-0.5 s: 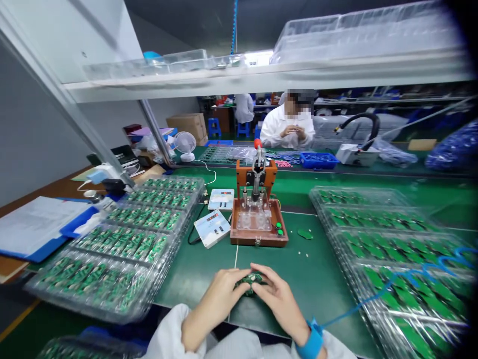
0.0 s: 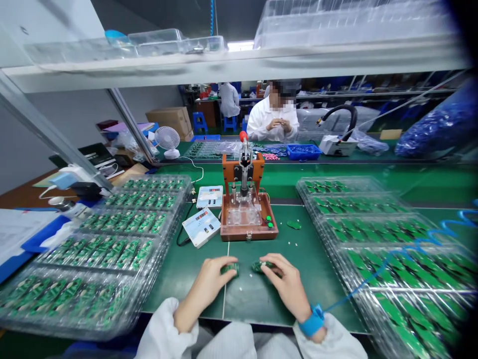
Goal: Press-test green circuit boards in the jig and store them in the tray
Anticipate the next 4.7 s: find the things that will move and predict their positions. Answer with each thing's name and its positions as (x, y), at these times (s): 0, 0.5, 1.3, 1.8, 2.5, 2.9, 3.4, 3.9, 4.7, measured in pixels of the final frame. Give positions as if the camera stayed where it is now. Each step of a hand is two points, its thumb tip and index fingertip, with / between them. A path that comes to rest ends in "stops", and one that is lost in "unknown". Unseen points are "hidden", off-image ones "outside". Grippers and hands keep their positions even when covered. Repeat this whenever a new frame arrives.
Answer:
red-handled press lever: (243, 137) (243, 137) (243, 137) (243, 137) (243, 137) (243, 137) (242, 140) (244, 180) (246, 184)
green oval circuit board: (232, 267) (236, 265) (235, 263) (235, 220) (236, 217) stops
green oval circuit board: (259, 266) (257, 260) (258, 262) (253, 218) (252, 217) (250, 215) (250, 215) (250, 215) hidden
left hand: (234, 271)/(239, 261) (241, 273)/(242, 262) (232, 268)/(242, 262) (236, 221)/(237, 218) (235, 221)/(237, 218) (237, 256)/(241, 246) (236, 255)/(241, 250) (235, 249)/(239, 248) (211, 233)/(213, 202)
right hand: (262, 266)/(258, 264) (276, 291)/(251, 267) (260, 268)/(257, 258) (251, 221)/(249, 214) (251, 221)/(249, 216) (264, 140)/(262, 132) (245, 130)/(236, 127) (248, 198)/(238, 188) (248, 199)/(241, 186)

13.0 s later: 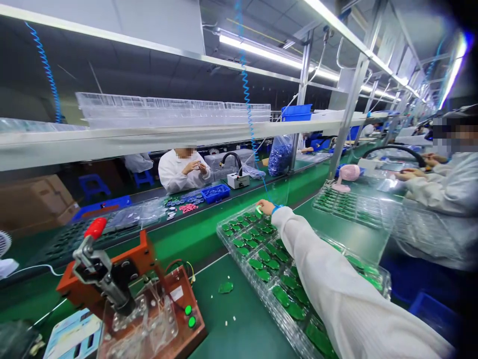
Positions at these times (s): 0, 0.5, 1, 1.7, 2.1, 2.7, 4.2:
red-handled press lever: (96, 228) (96, 228) (96, 228) (96, 228) (96, 228) (96, 228) (76, 339)
green oval circuit board: outside outside outside outside (159, 338) (146, 352) (146, 352)
right hand: (254, 204)/(256, 204) (255, 194)/(258, 195) outside outside (161, 349)/(156, 336) (173, 267)/(169, 260) outside

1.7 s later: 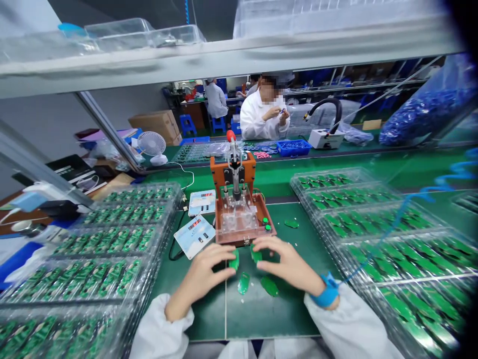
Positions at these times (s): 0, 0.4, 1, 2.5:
red-handled press lever: (231, 136) (231, 136) (231, 136) (238, 186)
green oval circuit board: (235, 260) (232, 223) stops
green oval circuit board: (256, 255) (248, 220) stops
left hand: (234, 266)/(237, 257) (232, 226)/(233, 222) (232, 239)/(235, 234) (205, 239)/(205, 207)
right hand: (256, 261)/(253, 250) (246, 227)/(244, 219) (268, 182)/(263, 177) (241, 204)/(232, 192)

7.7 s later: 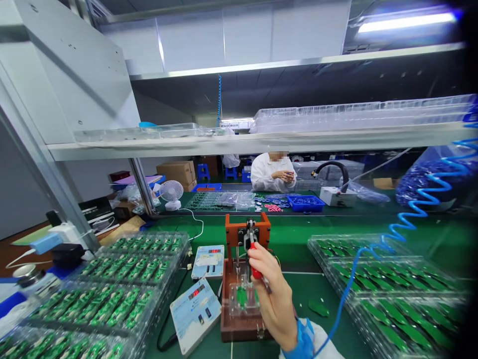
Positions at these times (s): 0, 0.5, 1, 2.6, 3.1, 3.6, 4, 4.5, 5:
red-handled press lever: (255, 262) (251, 195) (248, 198) stops
green oval circuit board: hidden (258, 303) (263, 298) (394, 245) hidden hidden hidden hidden hidden
green oval circuit board: hidden outside outside outside outside outside outside (242, 320) (243, 299)
green oval circuit board: hidden outside outside outside outside outside outside (274, 334) (263, 298)
right hand: (257, 276)/(250, 263) (249, 183)/(242, 180) (269, 283)/(264, 275) (385, 238)/(390, 239) (396, 231)/(397, 225) outside outside (273, 355)/(271, 335) (258, 309)/(257, 289)

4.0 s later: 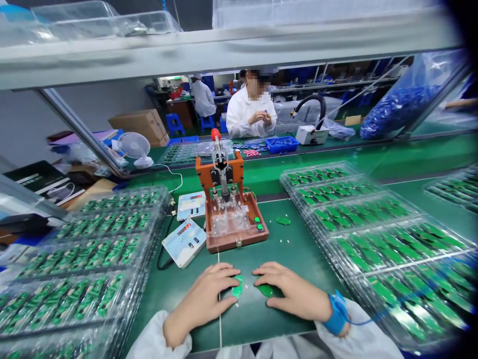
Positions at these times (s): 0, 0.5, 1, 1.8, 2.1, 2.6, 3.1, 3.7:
green oval circuit board: (237, 288) (222, 239) (222, 226) (222, 224) (219, 226) (195, 222) (190, 224) (189, 224)
green oval circuit board: (266, 289) (247, 242) (239, 222) (237, 222) (237, 222) (237, 222) hidden hidden
left hand: (235, 298)/(242, 288) (222, 247)/(223, 241) (223, 229)/(223, 226) (223, 230)/(224, 226) (219, 225)/(220, 226) (185, 222)/(190, 223) (180, 225)/(184, 226) (181, 224)/(185, 227)
right hand: (270, 304)/(253, 288) (246, 253)/(245, 243) (236, 230)/(235, 218) (253, 168)/(252, 162) (230, 127)/(230, 123) (255, 223)/(255, 238) (224, 227)/(220, 227) (224, 228)/(222, 228)

